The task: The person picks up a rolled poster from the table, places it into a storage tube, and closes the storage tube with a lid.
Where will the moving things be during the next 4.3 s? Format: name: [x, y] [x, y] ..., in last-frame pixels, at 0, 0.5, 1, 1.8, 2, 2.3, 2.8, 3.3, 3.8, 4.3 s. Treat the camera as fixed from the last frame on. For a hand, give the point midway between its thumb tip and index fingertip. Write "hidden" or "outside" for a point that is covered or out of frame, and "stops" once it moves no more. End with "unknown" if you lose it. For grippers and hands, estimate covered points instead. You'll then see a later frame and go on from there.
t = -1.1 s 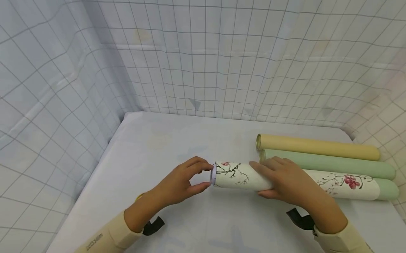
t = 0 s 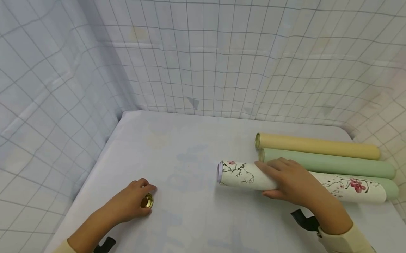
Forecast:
round gold metal lid: [147, 201] [144, 203] [144, 205] [177, 185] [193, 178] [208, 175] [214, 177] [214, 178] [213, 177] hidden
left hand: [148, 201] [143, 206] [143, 207] [172, 188] [187, 180] [201, 177] [209, 178] stops

